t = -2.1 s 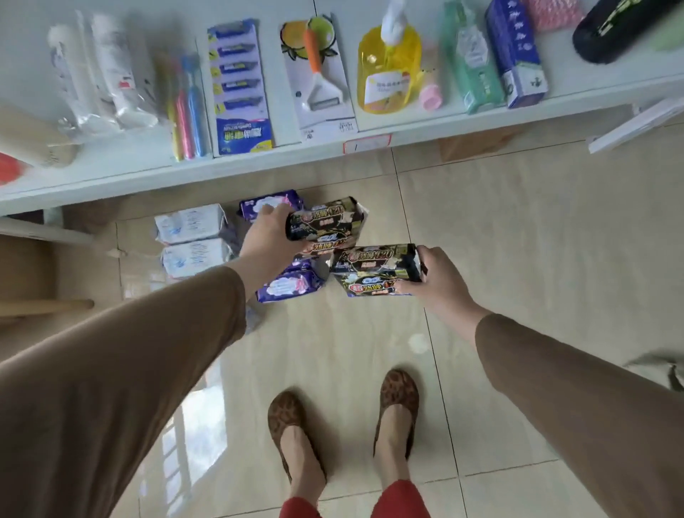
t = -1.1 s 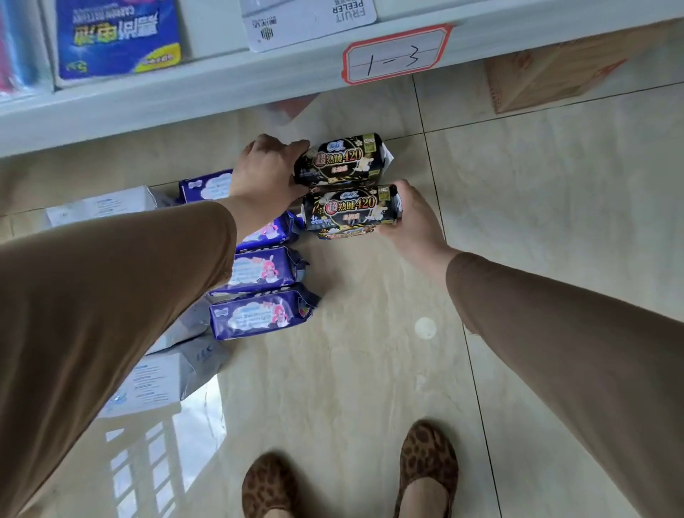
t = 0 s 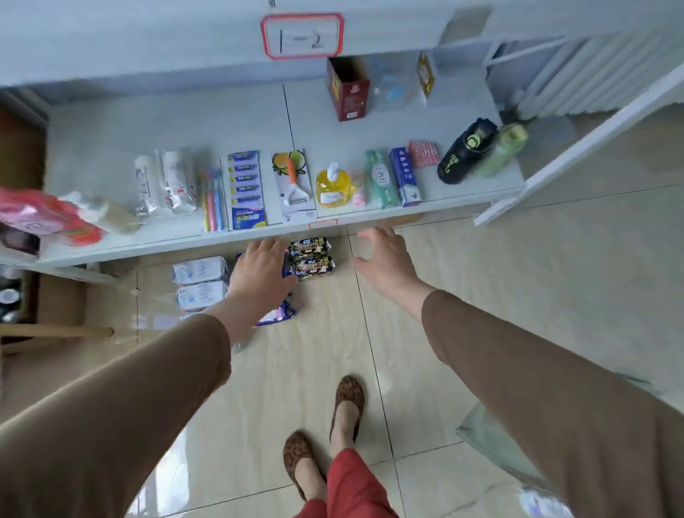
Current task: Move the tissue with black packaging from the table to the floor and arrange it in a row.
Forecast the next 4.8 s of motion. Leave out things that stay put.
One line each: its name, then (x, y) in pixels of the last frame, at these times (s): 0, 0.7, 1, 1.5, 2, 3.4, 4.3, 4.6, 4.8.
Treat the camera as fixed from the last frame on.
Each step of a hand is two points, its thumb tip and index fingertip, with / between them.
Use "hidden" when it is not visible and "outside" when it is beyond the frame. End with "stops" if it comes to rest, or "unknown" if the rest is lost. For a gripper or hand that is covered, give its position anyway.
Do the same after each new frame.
black tissue pack: hidden outside outside outside outside outside (325, 290) (324, 292) (321, 286)
black tissue pack: hidden outside outside outside outside outside (366, 321) (341, 316) (332, 310)
left hand: (295, 274)/(286, 241) outside outside outside outside outside (311, 304)/(307, 284) (310, 301)/(308, 285) (308, 296)/(306, 279)
right hand: (356, 258)/(360, 237) outside outside outside outside outside (380, 330)/(380, 310) (356, 323)/(354, 306) (346, 318)/(344, 301)

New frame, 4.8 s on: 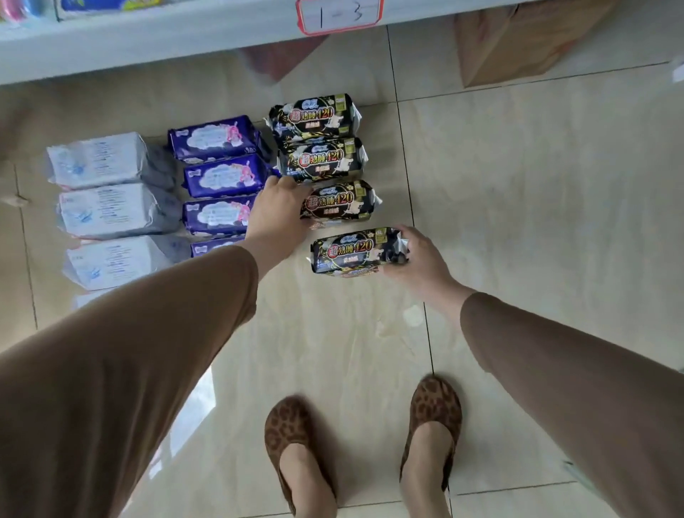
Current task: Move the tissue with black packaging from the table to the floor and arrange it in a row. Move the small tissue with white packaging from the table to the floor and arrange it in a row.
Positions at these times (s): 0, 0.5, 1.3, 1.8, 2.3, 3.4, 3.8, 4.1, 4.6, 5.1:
black tissue pack: (358, 251) (333, 234) stops
small white ABC tissue pack: hidden hidden hidden hidden hidden hidden hidden hidden (557, 104) (433, 112)
small white ABC tissue pack: hidden hidden hidden hidden hidden hidden hidden hidden outside (452, 180)
left hand: (310, 221)/(308, 186) (292, 216)/(293, 182) unknown
right hand: (385, 269)/(383, 234) (360, 256)/(365, 217) unknown

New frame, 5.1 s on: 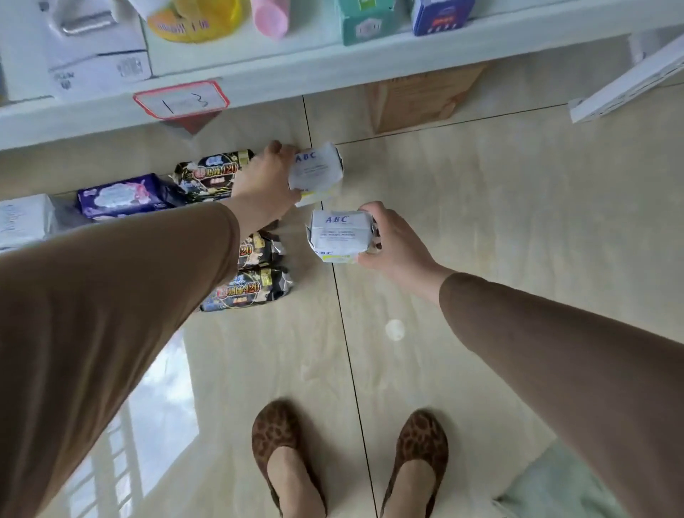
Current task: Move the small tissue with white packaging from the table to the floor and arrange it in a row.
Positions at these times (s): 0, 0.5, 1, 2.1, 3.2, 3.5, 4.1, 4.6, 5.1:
small white ABC tissue pack: (316, 173) (309, 158) (309, 153) stops
small white ABC tissue pack: (342, 235) (318, 206) (316, 193) stops
left hand: (298, 193)/(293, 153) (286, 178)/(288, 125) (265, 207)/(269, 165) unknown
right hand: (362, 257)/(362, 219) (339, 224)/(340, 192) (341, 227)/(351, 179) unknown

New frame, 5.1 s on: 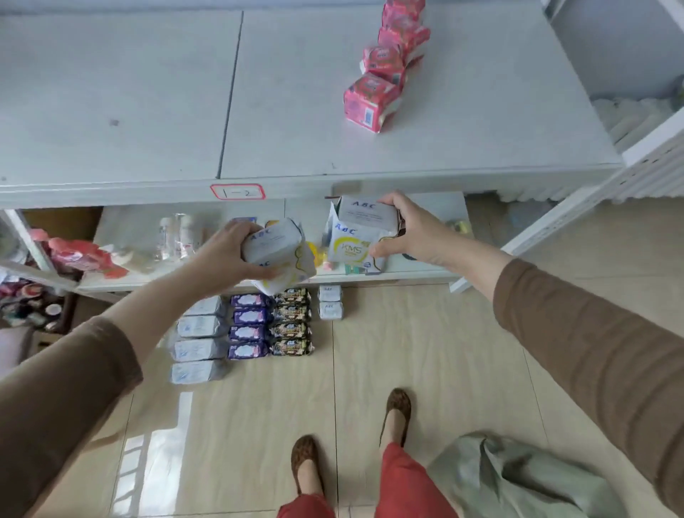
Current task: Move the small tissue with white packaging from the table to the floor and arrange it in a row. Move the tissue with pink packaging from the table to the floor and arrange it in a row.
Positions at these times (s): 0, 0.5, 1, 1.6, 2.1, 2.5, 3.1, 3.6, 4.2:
small white ABC tissue pack: (279, 254) (319, 347) (335, 330) stops
small white ABC tissue pack: (361, 232) (363, 347) (349, 361) (334, 352) (334, 346) stops
left hand: (276, 276)/(264, 236) (319, 357)/(308, 334) (326, 342)/(327, 326) (322, 337)/(323, 322) (312, 357)/(314, 342) (322, 362)/(322, 347) (367, 262)/(359, 233) (364, 107)/(355, 79) (392, 55)/(361, 50)
right hand: (371, 254)/(375, 215) (363, 363)/(374, 338) (352, 373)/(357, 355) (343, 361)/(342, 345) (341, 360)/(345, 339) (363, 364)/(366, 343) (420, 255)/(424, 229) (393, 101)/(413, 103) (369, 113)/(387, 93)

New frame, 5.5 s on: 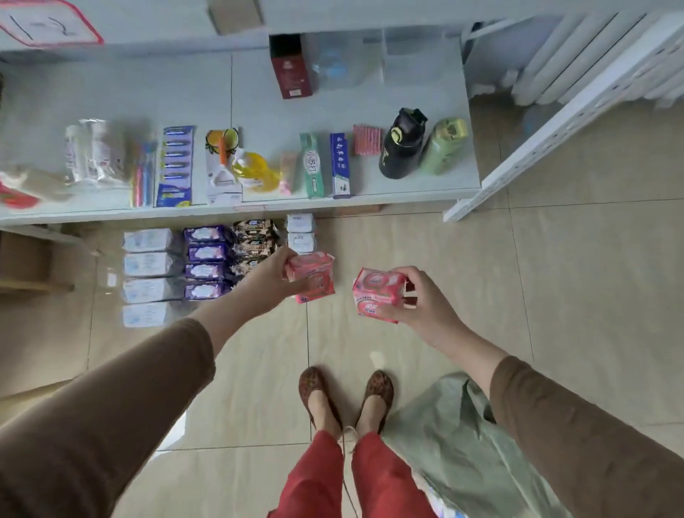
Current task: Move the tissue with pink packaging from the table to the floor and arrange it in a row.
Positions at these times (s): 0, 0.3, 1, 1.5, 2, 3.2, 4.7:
pink tissue pack: (379, 294) (366, 289) (344, 262) (337, 249) (340, 241) stops
pink tissue pack: (311, 276) (328, 267) (339, 227) stops
left hand: (314, 284)/(299, 267) (331, 277)/(322, 260) (332, 230)/(329, 218) (323, 227)/(324, 217) (316, 247)/(317, 235) outside outside
right hand: (375, 312)/(387, 281) (361, 302)/(371, 280) (347, 271)/(351, 257) (341, 258)/(343, 244) (344, 249)/(352, 229) outside outside

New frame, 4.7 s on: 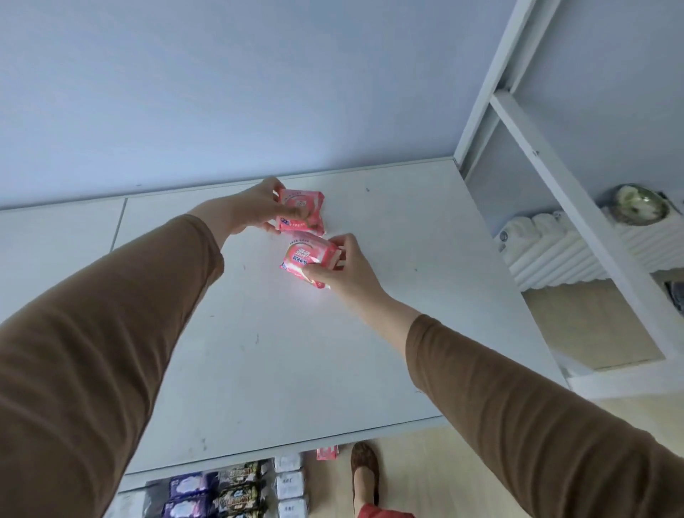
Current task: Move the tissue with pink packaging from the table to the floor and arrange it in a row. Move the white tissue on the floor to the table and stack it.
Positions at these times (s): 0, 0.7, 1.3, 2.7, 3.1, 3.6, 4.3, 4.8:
pink tissue pack: (311, 258) outside outside (330, 501) (331, 492) stops
pink tissue pack: (300, 210) outside outside (328, 470) stops
left hand: (305, 215)/(291, 200) outside/(247, 507) outside (308, 501)/(305, 485) outside/(298, 506) outside outside outside
right hand: (305, 270)/(327, 251) outside outside (339, 512)/(338, 495) (338, 510)/(341, 485) outside outside outside

